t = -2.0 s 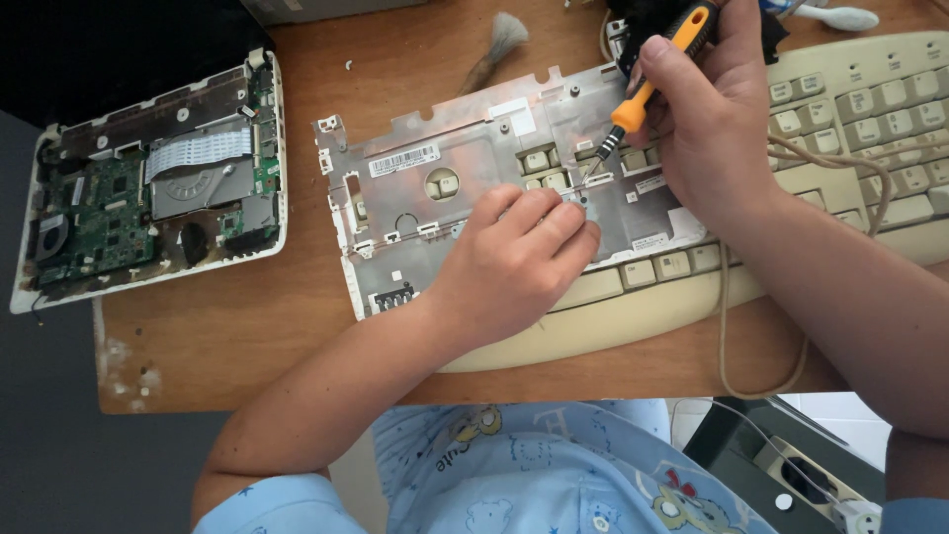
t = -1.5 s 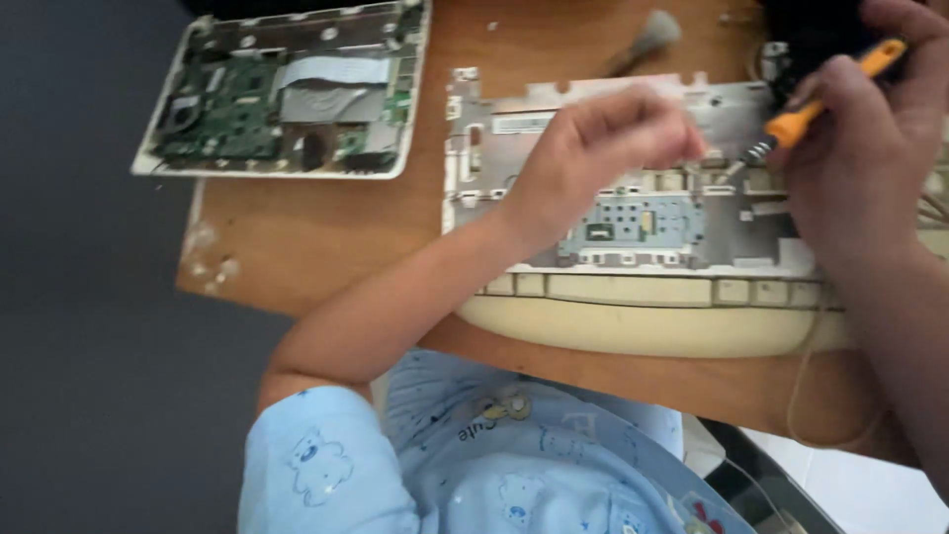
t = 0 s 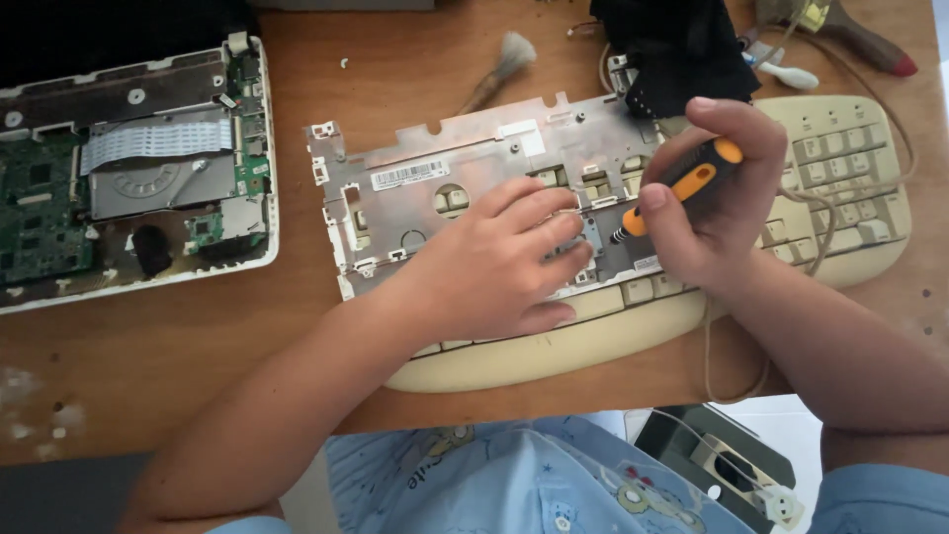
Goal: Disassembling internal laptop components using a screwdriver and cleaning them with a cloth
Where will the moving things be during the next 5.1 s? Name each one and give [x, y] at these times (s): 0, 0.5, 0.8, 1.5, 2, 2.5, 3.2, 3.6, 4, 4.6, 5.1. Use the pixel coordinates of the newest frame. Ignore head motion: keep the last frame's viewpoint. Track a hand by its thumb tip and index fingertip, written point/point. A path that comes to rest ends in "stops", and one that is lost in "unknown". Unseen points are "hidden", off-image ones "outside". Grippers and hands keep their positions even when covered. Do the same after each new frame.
orange and black screwdriver: [676, 190] [672, 187] [670, 190] [652, 212] [653, 241] [636, 242] [647, 234] [644, 236] [610, 236] [668, 219] [663, 210]
left hand: [573, 310]/[581, 251] [580, 321]/[582, 251] [582, 325]/[584, 254] [579, 321]/[583, 254] [573, 311]/[582, 249] [573, 306]/[580, 246] [572, 304]/[580, 246] [571, 302]/[578, 249] [571, 303]/[584, 247] [570, 303]/[580, 245] [589, 268]/[574, 205]
right hand: [651, 182]/[700, 120] [647, 180]/[693, 118] [643, 185]/[690, 122] [682, 216]/[652, 170] [620, 261]/[649, 216] [616, 253]/[620, 184] [610, 215]/[636, 187] [643, 249]/[626, 184] [611, 257]/[570, 197] [654, 226]/[675, 190] [639, 211]/[667, 155]

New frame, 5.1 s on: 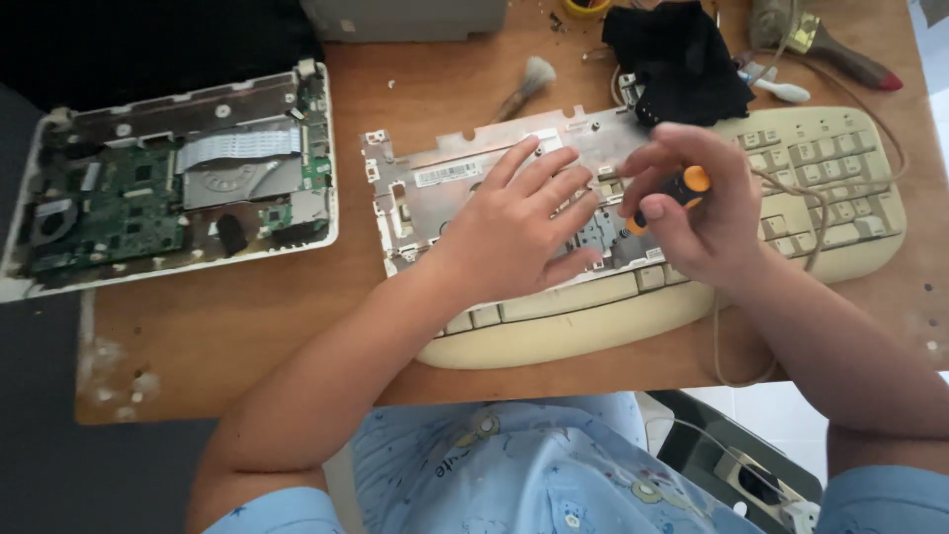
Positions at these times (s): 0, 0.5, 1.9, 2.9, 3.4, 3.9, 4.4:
orange and black screwdriver: [667, 199] [673, 217] [655, 197] [642, 206] [643, 215] [641, 221] [647, 210]
left hand: [605, 256]/[590, 203] [613, 284]/[587, 263] [617, 385]/[622, 306] [494, 180]/[491, 135] [494, 178]/[491, 133] [496, 184]/[491, 139] [513, 226]/[503, 140]
right hand: [647, 201]/[668, 152] [665, 238]/[671, 185] [631, 236]/[619, 170] [639, 243]/[658, 182] [635, 248]/[649, 196] [636, 250]/[657, 201] [652, 250]/[651, 198]

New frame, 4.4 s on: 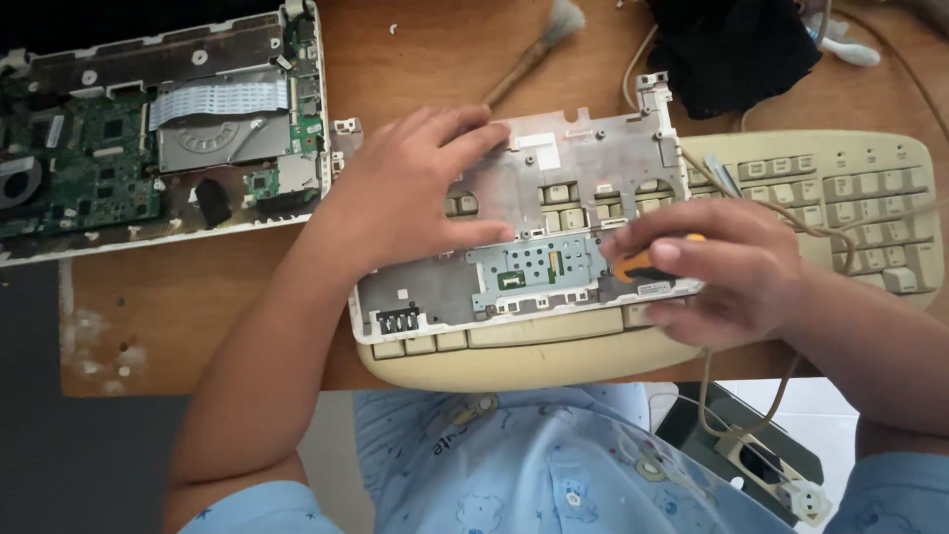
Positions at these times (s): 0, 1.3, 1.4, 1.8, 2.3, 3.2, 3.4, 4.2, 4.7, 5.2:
orange and black screwdriver: [649, 263] [651, 254] [647, 258] [649, 273] [641, 259] [639, 259] [639, 252] [632, 274] [656, 277] [658, 280]
right hand: [648, 304]/[655, 255] [655, 293]/[656, 249] [660, 275]/[655, 255] [612, 303]/[662, 271] [637, 278]/[650, 244] [641, 285]/[636, 276] [620, 283]/[627, 259] [629, 288]/[631, 258] [633, 316]/[650, 257] [623, 313]/[658, 264]

